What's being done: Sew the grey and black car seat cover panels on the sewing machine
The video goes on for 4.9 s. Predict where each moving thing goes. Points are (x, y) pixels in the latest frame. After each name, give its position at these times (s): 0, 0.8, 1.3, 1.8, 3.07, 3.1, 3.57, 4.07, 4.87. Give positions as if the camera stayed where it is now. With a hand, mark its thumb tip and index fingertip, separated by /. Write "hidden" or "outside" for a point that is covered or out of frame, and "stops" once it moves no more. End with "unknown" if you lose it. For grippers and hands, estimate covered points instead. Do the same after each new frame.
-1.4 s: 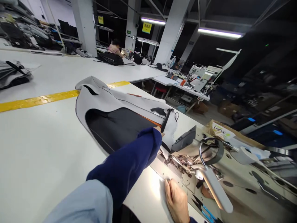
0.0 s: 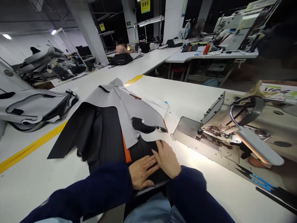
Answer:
grey and black car seat cover: (118, 133) (132, 135) (132, 135) (139, 136) (140, 137) (140, 137) (137, 138) stops
left hand: (155, 187)/(161, 166) (154, 138)/(149, 140) (177, 142)/(179, 139) (185, 136)/(191, 135) (189, 135)/(186, 133) (188, 135)/(186, 133) (187, 136)/(187, 134) (185, 134)/(187, 134) (186, 135)/(187, 131)
right hand: (155, 150)/(155, 141) (170, 152)/(169, 142) (174, 157)/(170, 150) (194, 160)/(187, 151) (186, 151)/(181, 146) (189, 150)/(185, 146) (187, 147)/(186, 139) (187, 147)/(187, 138) (188, 148)/(188, 137)

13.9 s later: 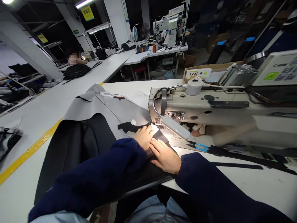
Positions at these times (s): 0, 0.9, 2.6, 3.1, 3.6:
grey and black car seat cover: (109, 135) (109, 139) (118, 116) (121, 113) (124, 110)
left hand: (151, 140)/(154, 134) (153, 136)/(157, 135) (160, 137)/(161, 134) unknown
right hand: (153, 161)/(149, 146) (157, 148)/(155, 139) (139, 155)/(137, 140) unknown

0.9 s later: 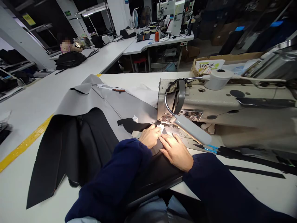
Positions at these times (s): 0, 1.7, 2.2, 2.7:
grey and black car seat cover: (108, 138) (119, 112) (122, 109) (125, 106)
left hand: (157, 135)/(161, 134) (164, 136)/(165, 133) unknown
right hand: (161, 149)/(159, 138) (142, 156)/(140, 140) unknown

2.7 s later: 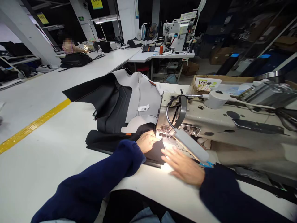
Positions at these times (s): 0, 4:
grey and black car seat cover: (125, 111) (138, 105)
right hand: (170, 172)/(162, 159) (141, 153)/(138, 147)

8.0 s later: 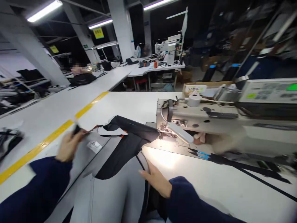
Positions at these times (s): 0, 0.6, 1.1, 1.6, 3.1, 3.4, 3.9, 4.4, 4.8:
grey and black car seat cover: (111, 167) (94, 171) (91, 171) (91, 169) (99, 170) (99, 170) (98, 169) (101, 169) (109, 168)
small grey and black fabric piece: (77, 128) (136, 131) (139, 137) (141, 136) (147, 137) (146, 138) (146, 138) (147, 136) (151, 135)
left hand: (91, 134)/(94, 138) (133, 134)/(135, 132) (145, 142)/(149, 140) (146, 142)/(150, 142) (156, 145)/(161, 140) (155, 145)/(161, 140) (154, 146)/(160, 142) (156, 142)/(157, 143) (155, 142)/(160, 141)
right hand: (142, 172)/(140, 155) (146, 154)/(143, 147) (145, 151)/(144, 145) (146, 150)/(144, 146) (154, 153)/(152, 154) (152, 154)/(151, 155) (151, 156)/(151, 157) (157, 151)/(155, 149) (162, 145)/(159, 145)

